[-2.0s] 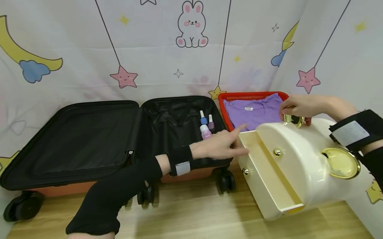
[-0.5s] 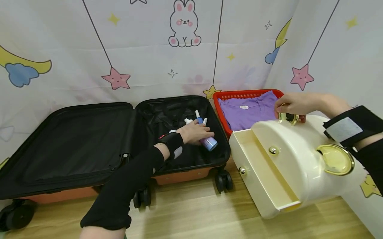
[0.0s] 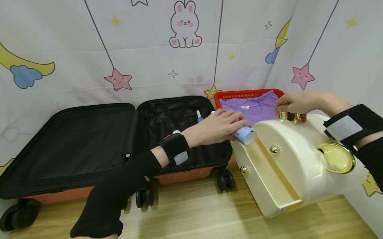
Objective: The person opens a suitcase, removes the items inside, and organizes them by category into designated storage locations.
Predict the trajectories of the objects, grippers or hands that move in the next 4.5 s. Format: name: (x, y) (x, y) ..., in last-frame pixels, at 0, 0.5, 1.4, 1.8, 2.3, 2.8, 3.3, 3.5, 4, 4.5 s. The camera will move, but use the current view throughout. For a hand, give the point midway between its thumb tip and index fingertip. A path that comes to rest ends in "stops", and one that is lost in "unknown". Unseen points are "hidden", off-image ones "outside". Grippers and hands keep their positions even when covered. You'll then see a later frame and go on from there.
pink and blue spray bottle: (241, 132) (262, 163) (269, 171) (269, 171) (269, 171) (269, 171) (269, 171) (269, 171) (269, 171) (278, 178)
white bottle cap: (179, 134) (179, 134) (179, 134) (179, 134) (179, 134) (214, 136) (254, 139) (257, 141) hidden hidden
left hand: (238, 135) (259, 164) (249, 151) (244, 143) (200, 119) (186, 132) (249, 142) (251, 146) (246, 155) (247, 157)

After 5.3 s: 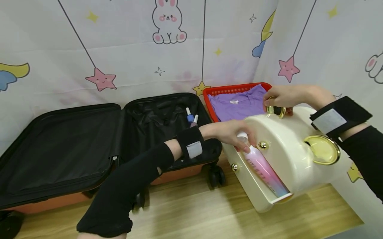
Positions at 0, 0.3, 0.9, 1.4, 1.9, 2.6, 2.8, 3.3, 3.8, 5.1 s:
pink and blue spray bottle: (263, 169) (263, 168) (248, 148) (248, 142) (246, 143) (244, 143) (245, 143) (245, 151) (248, 164) hidden
white bottle cap: (242, 137) (240, 136) (250, 127) (257, 116) (255, 125) (252, 130) (251, 130) (236, 126) hidden hidden
cream rectangular drawer with gold knob: (253, 169) (253, 169) (253, 169) (253, 169) (253, 169) (253, 169) (253, 169) (253, 169) (253, 168) (261, 167)
left hand: (246, 149) (245, 148) (250, 136) (258, 119) (257, 133) (253, 137) (250, 135) (240, 132) (237, 140) (199, 117)

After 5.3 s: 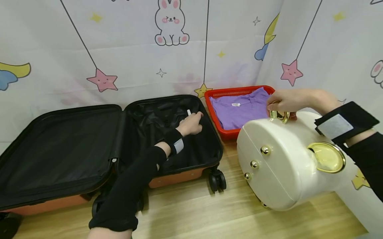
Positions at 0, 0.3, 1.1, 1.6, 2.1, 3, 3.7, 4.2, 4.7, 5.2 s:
purple nail polish bottle: (196, 127) (196, 127) (196, 127) (196, 127) (196, 127) hidden hidden (211, 125) hidden hidden
left hand: (200, 119) (227, 138) (244, 165) (244, 166) (247, 164) unknown

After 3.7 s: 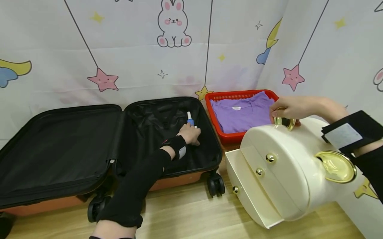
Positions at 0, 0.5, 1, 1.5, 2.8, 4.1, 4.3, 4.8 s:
purple nail polish bottle: hidden (211, 128) hidden hidden (252, 188) stops
blue nail polish bottle: (190, 121) (190, 121) (190, 121) (190, 121) (192, 125) (236, 170) (247, 177) hidden
left hand: (194, 139) (213, 134) (239, 179) unknown

